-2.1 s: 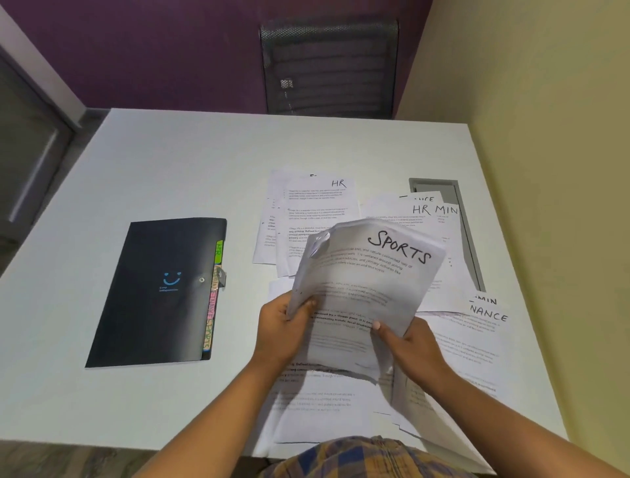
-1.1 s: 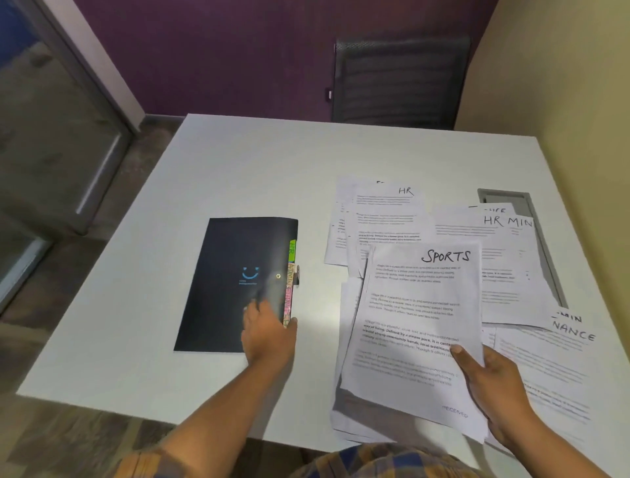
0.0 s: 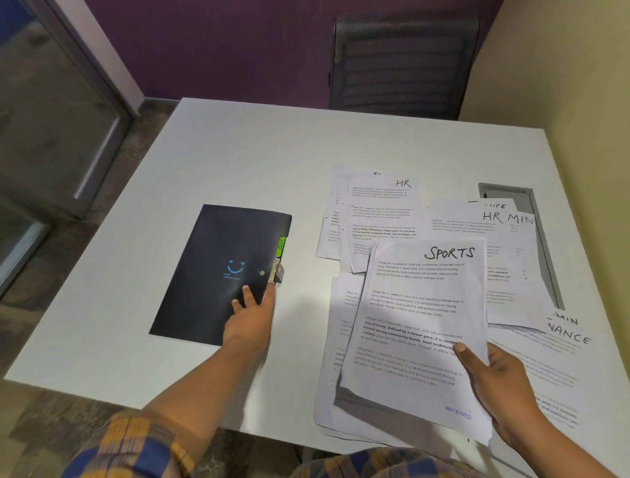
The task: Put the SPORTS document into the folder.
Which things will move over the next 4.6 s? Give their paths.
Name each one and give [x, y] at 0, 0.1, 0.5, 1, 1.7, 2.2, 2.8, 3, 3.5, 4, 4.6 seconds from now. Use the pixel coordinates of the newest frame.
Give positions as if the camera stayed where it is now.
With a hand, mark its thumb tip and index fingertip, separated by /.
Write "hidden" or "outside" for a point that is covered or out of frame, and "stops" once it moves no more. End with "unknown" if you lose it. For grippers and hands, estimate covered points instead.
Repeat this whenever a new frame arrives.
SPORTS document stack: [419, 330] [422, 332] [418, 317] [415, 301] [349, 252] [356, 246] [352, 240] [350, 238] [376, 223] [363, 216] [346, 228]
black smiley folder: [226, 274] [228, 274] [230, 261] [246, 263] [245, 263] [262, 255] [265, 247] [264, 245] [270, 246] [283, 246] [284, 238]
left hand: [250, 324]/[269, 282] [246, 321]/[270, 283] [259, 299]/[233, 288] [246, 305]/[262, 275] [255, 306]/[259, 290] [264, 301]/[270, 285] [291, 306]/[283, 273] [290, 290]/[280, 270] [285, 291]/[283, 266] [307, 295]/[304, 261] [303, 298]/[297, 259]
right hand: [457, 343]/[450, 344] [460, 343]/[452, 345] [456, 328]/[447, 332] [454, 311]/[446, 306] [389, 250]/[377, 253] [409, 245]/[412, 266] [396, 221]/[396, 229] [394, 210]/[395, 222] [417, 184]/[431, 193] [403, 194]/[399, 207] [388, 216]/[395, 234]

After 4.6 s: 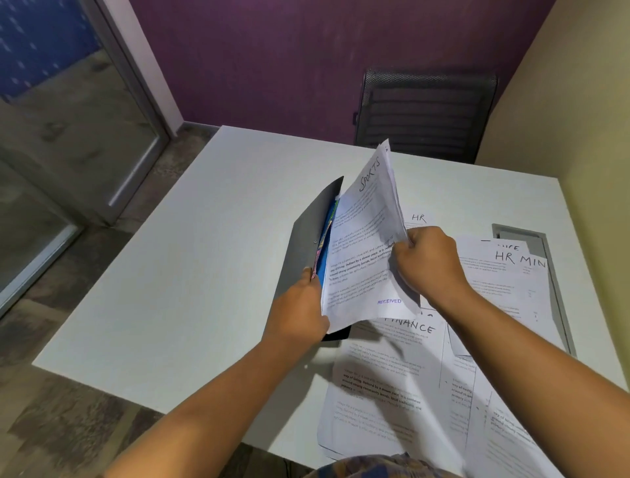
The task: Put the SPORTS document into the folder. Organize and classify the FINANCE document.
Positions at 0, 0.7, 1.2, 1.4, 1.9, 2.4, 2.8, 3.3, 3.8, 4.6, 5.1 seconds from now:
SPORTS document stack: [366, 251] [351, 267] [343, 260] [344, 260] [343, 248] hidden hidden hidden hidden hidden hidden
black smiley folder: [307, 256] [305, 262] [311, 262] [312, 264] [312, 273] [304, 283] [302, 287] [288, 286] stops
FINANCE sheet: [379, 384] [379, 384] [379, 384] [379, 384] [379, 384] [379, 384] [379, 384] [379, 384] [379, 384] [435, 387] [443, 377]
FINANCE sheet: [522, 434] [522, 434] [522, 434] [522, 434] [522, 434] [522, 434] [522, 434] [522, 434] [522, 434] outside outside
left hand: [319, 314]/[316, 276] [308, 317]/[310, 275] [316, 306]/[313, 267] [316, 311]/[315, 269] [332, 301]/[331, 273] [331, 329]/[333, 311] [336, 338]/[328, 339] [315, 337]/[297, 309] [354, 356]/[341, 344] [363, 379]/[345, 376] [362, 364]/[365, 368]
right hand: [405, 244]/[411, 261] [374, 271]/[373, 293] [342, 278]/[347, 290] [348, 286]/[353, 293] [340, 301]/[343, 296] [420, 354]/[416, 356] [467, 419]/[461, 421] [466, 434]/[457, 435] [493, 416]/[492, 418] [583, 467]/[613, 470] outside

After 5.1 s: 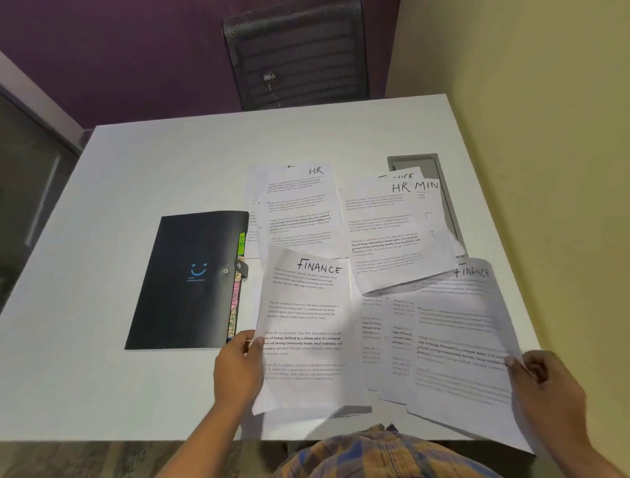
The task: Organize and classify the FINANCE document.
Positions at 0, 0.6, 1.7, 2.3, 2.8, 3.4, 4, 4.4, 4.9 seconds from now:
FINANCE sheet: [305, 328] [301, 302] [335, 298] [340, 319] [332, 299] [331, 289] [329, 289] [328, 286] [324, 285]
FINANCE sheet: [463, 345] [447, 291] [314, 196] hidden hidden hidden hidden hidden hidden
ADMIN sheet: [397, 345] [397, 345] [397, 345] [397, 345] [397, 345] [432, 339] [431, 350] [431, 352] [424, 344]
left hand: [259, 334]/[265, 336] [253, 319]/[258, 316] [283, 312]/[287, 297] [296, 308]/[298, 294] [295, 304]/[297, 296] [282, 304]/[291, 300] [283, 302]/[291, 296] [283, 299]/[289, 292] [279, 297]/[287, 291]
right hand: [509, 359]/[516, 367] [487, 310]/[488, 305] [374, 303]/[370, 293] [368, 304]/[366, 291] [365, 303]/[370, 311] [447, 324]/[455, 334] [440, 366]/[445, 365] [436, 361]/[450, 369] [435, 379]/[442, 365]

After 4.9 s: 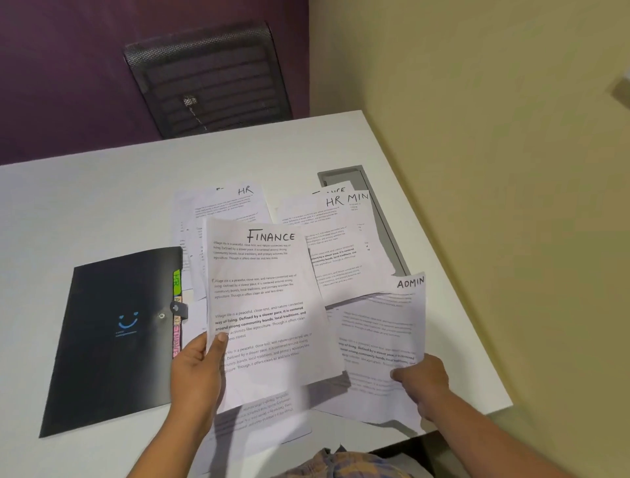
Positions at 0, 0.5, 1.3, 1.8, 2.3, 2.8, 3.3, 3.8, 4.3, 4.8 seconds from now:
FINANCE sheet: [271, 312] [281, 310] [352, 318] [355, 320] [350, 329] [297, 324] [284, 318] [294, 289] [267, 263] [255, 246]
ADMIN sheet: [376, 350] [400, 354] [400, 345] stops
ADMIN sheet: [256, 424] [256, 424] [242, 365] [265, 371] [272, 380] [292, 397] stops
left hand: [224, 335]/[232, 327] [234, 334]/[241, 325] [233, 390]/[192, 404] [214, 390]/[209, 411] [219, 391]/[214, 422] [242, 329]/[237, 316] [256, 327]/[246, 310] [243, 306]/[251, 297] [223, 287]/[231, 281] [214, 272]/[220, 267]
right hand: [392, 380]/[396, 365] [421, 346]/[450, 326] [380, 318]/[377, 315] [380, 321]/[379, 315] [378, 333]/[375, 327] [337, 318]/[328, 322] [312, 325]/[318, 318] [331, 280]/[323, 277] [352, 261]/[360, 266] [356, 267]/[375, 261]

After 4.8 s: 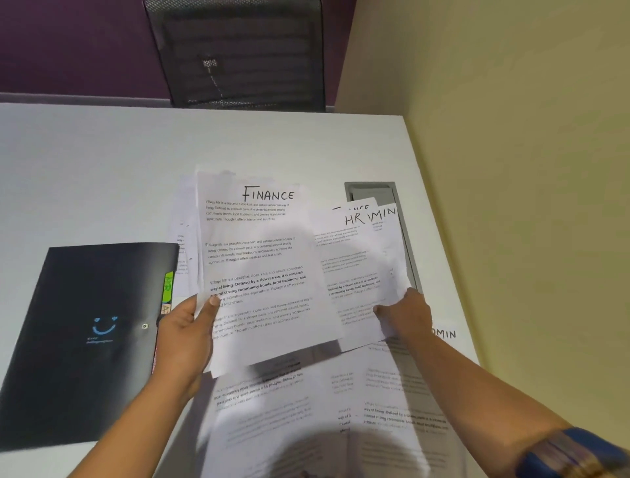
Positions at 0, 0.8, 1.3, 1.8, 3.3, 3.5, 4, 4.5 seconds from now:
FINANCE sheet: [268, 271] [272, 276] [275, 278] [267, 275] [265, 320] [264, 322] [267, 313] [267, 303]
FINANCE sheet: [354, 205] [354, 205] [354, 205] [354, 205] [431, 235] [449, 248] [461, 228] [465, 249]
HR and ADMIN sheet bunch: [359, 276] [365, 305] [363, 296] [357, 285] [423, 344] [422, 345] [406, 423] [406, 423]
left hand: [216, 297]/[223, 290] [224, 298]/[230, 289] [225, 300]/[231, 292] [220, 298]/[224, 288] [209, 350]/[216, 337] [207, 355]/[214, 344] [211, 342]/[219, 334] [217, 337]/[227, 323]
right hand: [374, 307]/[398, 304] [390, 336]/[397, 330] [385, 311]/[399, 303] [391, 307]/[400, 305] [461, 284]/[465, 272] [480, 286]/[471, 287] [544, 253]/[523, 257] [557, 307]/[556, 304]

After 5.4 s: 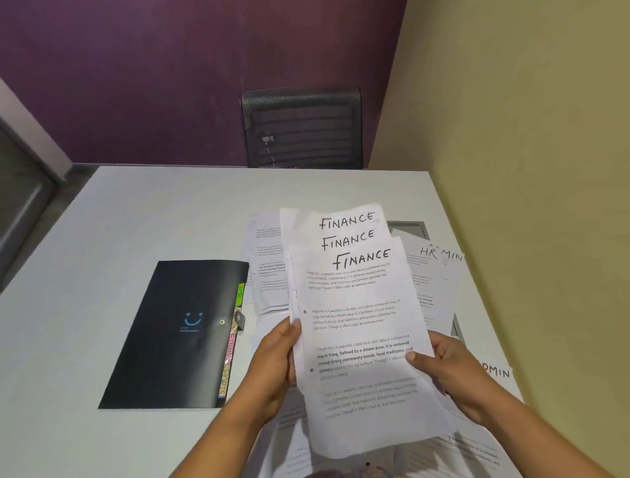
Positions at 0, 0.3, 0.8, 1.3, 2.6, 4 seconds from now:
FINANCE sheet: [366, 340] [355, 336] [349, 338] [344, 328] [376, 291] [377, 294]
HR sheet bunch: [270, 256] [270, 256] [270, 256] [270, 256] [290, 256] [288, 264]
left hand: [310, 323]/[321, 316] [316, 342]/[319, 321] [317, 334]/[313, 318] [304, 298]/[305, 287] [285, 294]/[252, 287] [263, 280]/[262, 282]
right hand: [402, 356]/[394, 338] [391, 342]/[387, 332] [371, 341]/[373, 322] [390, 320]/[383, 327] [402, 296]/[400, 297] [401, 297]/[399, 298]

